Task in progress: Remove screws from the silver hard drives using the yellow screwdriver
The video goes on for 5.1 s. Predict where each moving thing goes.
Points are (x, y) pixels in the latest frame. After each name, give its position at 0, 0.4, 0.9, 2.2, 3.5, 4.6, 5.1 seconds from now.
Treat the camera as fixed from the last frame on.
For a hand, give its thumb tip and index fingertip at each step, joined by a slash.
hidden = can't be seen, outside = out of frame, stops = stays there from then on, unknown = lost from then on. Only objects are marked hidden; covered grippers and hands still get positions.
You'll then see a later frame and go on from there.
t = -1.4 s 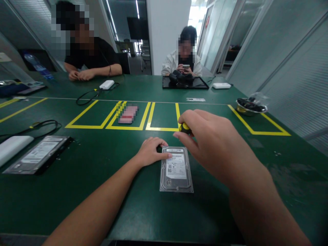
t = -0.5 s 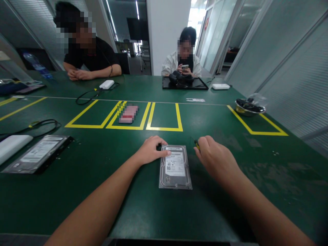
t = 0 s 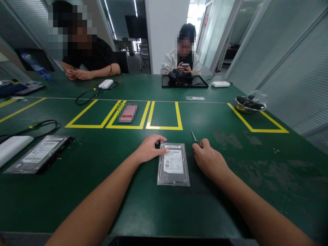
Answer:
yellow and black screwdriver: (196, 141) (198, 142) (199, 142) (202, 147) stops
right hand: (197, 151)/(196, 151) (196, 151)/(197, 149) (198, 149)/(201, 146) (271, 146)/(278, 142) (275, 149)/(276, 151) stops

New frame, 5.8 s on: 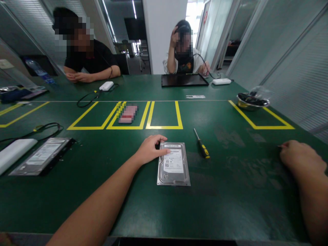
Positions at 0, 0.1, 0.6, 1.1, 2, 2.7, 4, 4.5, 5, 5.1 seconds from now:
left hand: (169, 151)/(167, 140) (169, 151)/(167, 140) (169, 151)/(167, 141) (169, 151)/(167, 141) (168, 151)/(167, 140) (168, 151)/(170, 144) (163, 141)/(165, 139) (177, 156)/(177, 154) (178, 157)/(180, 157) (177, 157)/(180, 157)
right hand: (281, 144)/(282, 146) (281, 144)/(282, 146) (278, 142)/(278, 145) (281, 144)/(281, 144) (250, 127)/(249, 131) (182, 142)/(183, 148) (187, 143)/(186, 148) (184, 150)/(185, 156) (183, 154)/(182, 162) (182, 154)/(181, 162)

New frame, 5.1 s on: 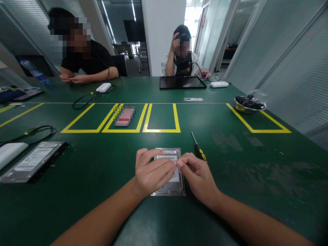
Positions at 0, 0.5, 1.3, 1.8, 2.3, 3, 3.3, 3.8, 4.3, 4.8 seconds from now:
yellow and black screwdriver: (199, 148) (199, 148) (200, 151) (200, 147) (202, 146) (203, 145) (203, 145) (202, 144) (204, 143) (211, 134)
left hand: (173, 165)/(175, 165) (170, 164)/(175, 162) (166, 155)/(166, 156) (175, 148)/(175, 149) (180, 147)/(179, 149) (181, 148)/(180, 150) (180, 147)/(180, 150) (180, 148)/(180, 150) (177, 151)/(177, 150) (177, 154)/(178, 152)
right hand: (178, 162)/(177, 170) (180, 163)/(173, 166) (202, 160)/(204, 154) (201, 156)/(201, 150) (204, 151)/(205, 148) (205, 149)/(206, 148) (205, 149)/(206, 149) (205, 149)/(206, 148) (206, 147)/(207, 144) (219, 133)/(218, 131)

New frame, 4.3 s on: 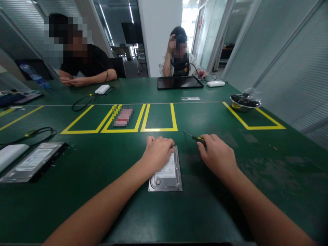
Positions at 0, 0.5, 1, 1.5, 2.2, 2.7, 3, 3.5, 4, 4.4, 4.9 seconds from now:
yellow and black screwdriver: (199, 139) (204, 130) (209, 114) (202, 119) (191, 126) (190, 127) (189, 128) (182, 126) (177, 129) stops
right hand: (200, 143)/(202, 141) (211, 128)/(210, 127) (226, 102)/(217, 104) unknown

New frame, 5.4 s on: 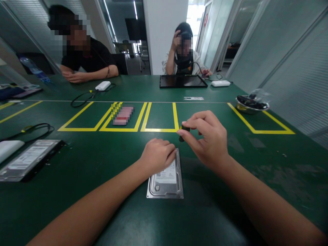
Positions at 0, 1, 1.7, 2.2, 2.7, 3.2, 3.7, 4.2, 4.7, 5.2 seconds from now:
right hand: (181, 131)/(183, 127) (185, 129)/(177, 122) (186, 126)/(181, 122) (186, 126)/(182, 121) (183, 128)/(182, 122) (183, 128)/(183, 123) (183, 128)/(184, 126) stops

